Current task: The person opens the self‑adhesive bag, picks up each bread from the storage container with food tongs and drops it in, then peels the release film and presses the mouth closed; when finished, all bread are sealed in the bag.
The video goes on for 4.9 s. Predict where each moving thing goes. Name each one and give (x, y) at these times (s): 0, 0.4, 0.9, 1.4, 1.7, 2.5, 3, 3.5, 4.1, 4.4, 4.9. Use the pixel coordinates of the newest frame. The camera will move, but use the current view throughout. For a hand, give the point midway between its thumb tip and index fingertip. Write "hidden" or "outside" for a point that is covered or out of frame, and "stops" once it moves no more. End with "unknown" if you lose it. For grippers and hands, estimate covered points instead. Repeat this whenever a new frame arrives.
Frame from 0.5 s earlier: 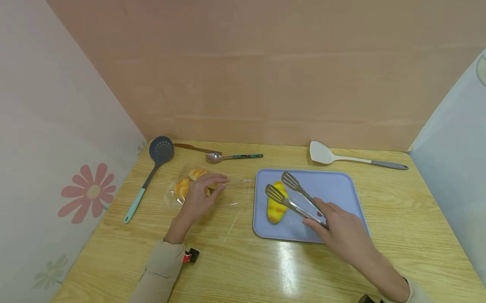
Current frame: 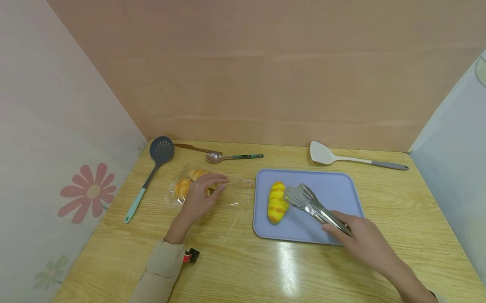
metal food tongs: (325, 217) (334, 230) (322, 226) (310, 224) (311, 224) (289, 208) (287, 208) (287, 202) (278, 216) stops
yellow striped bread: (277, 202) (277, 202) (277, 202) (270, 205) (263, 208) (246, 193) (246, 187) (255, 175) (244, 192) (243, 194) (244, 197)
left hand: (229, 186) (229, 186) (230, 186) (231, 185) (231, 185) (230, 186) (230, 183) (231, 184) (230, 187) (231, 193) (229, 197)
right hand: (330, 223) (342, 240) (329, 236) (316, 226) (318, 233) (295, 215) (290, 215) (289, 206) (279, 219) stops

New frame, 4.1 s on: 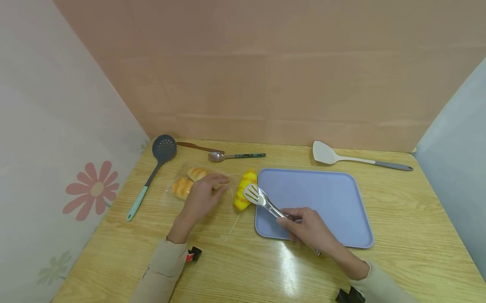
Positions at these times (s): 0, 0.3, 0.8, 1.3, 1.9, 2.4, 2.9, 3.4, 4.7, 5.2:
metal food tongs: (279, 215) (279, 217) (281, 219) (281, 219) (280, 211) (271, 199) (277, 210) (277, 210) (262, 220) (275, 217)
yellow striped bread: (245, 191) (244, 194) (246, 196) (242, 203) (240, 205) (236, 203) (235, 203) (235, 194) (229, 197) (231, 200)
left hand: (231, 186) (233, 192) (231, 196) (232, 183) (234, 182) (236, 187) (236, 184) (228, 178) (236, 189) (235, 189)
right hand: (280, 219) (280, 221) (282, 222) (283, 223) (281, 216) (274, 206) (278, 215) (279, 216) (259, 225) (273, 221)

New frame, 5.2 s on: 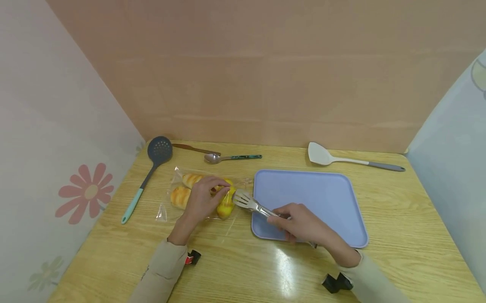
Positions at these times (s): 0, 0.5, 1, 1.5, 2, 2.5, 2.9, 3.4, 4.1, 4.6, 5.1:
metal food tongs: (272, 217) (281, 215) (297, 211) (322, 211) (352, 213) (383, 213) (396, 217) (404, 221) (402, 222) (402, 223) (406, 226)
left hand: (232, 190) (233, 191) (236, 195) (236, 198) (237, 198) (237, 198) (237, 198) (237, 198) (236, 198) (237, 192) (233, 178)
right hand: (270, 222) (281, 220) (299, 214) (327, 212) (362, 215) (392, 215) (403, 219) (415, 221) (413, 226) (416, 223) (414, 210)

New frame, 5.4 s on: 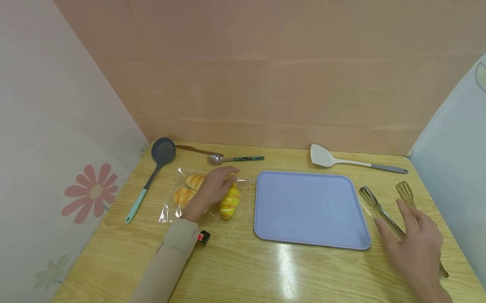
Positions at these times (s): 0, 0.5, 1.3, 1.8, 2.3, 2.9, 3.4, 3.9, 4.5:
yellow striped bread: (230, 202) (230, 202) (229, 194) (226, 184) (227, 180) (227, 180) (224, 180) (214, 181) (216, 186)
clear self-adhesive plastic bag: (207, 198) (206, 198) (209, 196) (213, 192) (217, 189) (220, 188) (223, 191) (216, 187) (217, 197)
golden-brown striped bread roll: (185, 198) (185, 198) (184, 201) (196, 203) (215, 206) (219, 207) (227, 212) (226, 204) (221, 217)
golden-brown striped bread roll: (196, 182) (196, 182) (192, 185) hidden hidden hidden (212, 196) (207, 197) (205, 208)
left hand: (240, 176) (238, 176) (226, 172) (211, 163) (207, 163) (206, 163) (199, 160) (179, 161) (187, 163)
right hand: (397, 211) (355, 216) (334, 221) (304, 221) (264, 221) (247, 202) (256, 187) (256, 187) (256, 180)

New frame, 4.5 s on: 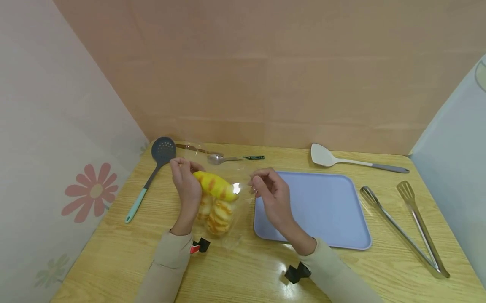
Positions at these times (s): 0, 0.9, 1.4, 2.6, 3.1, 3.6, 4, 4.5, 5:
yellow striped bread: (216, 186) (220, 185) (220, 187) (225, 192) hidden hidden hidden (227, 193) (223, 192)
clear self-adhesive plastic bag: (217, 196) (222, 196) (223, 196) (224, 200) (226, 206) (227, 209) (227, 211) (225, 210) (224, 208)
golden-brown striped bread roll: (220, 217) (226, 214) (227, 215) (221, 224) (219, 229) (218, 232) stops
left hand: (186, 163) (189, 158) (188, 161) (235, 169) (247, 175) (242, 182) (241, 184) (239, 184) (237, 185)
right hand: (256, 180) (262, 166) (263, 169) (249, 176) (243, 182) (237, 186) (237, 187) stops

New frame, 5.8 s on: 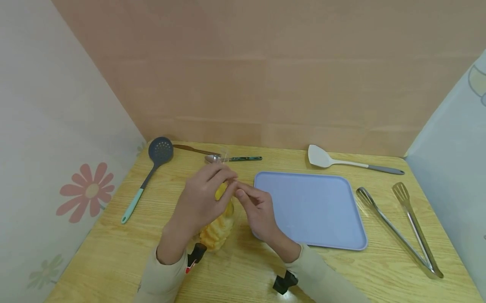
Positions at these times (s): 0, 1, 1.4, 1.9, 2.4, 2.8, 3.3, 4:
yellow striped bread: (223, 194) (227, 202) (227, 204) (227, 205) (226, 201) (223, 198) (227, 203) (227, 203)
left hand: (239, 182) (241, 188) (239, 188) (235, 188) (227, 179) (229, 175) (242, 184) (235, 181)

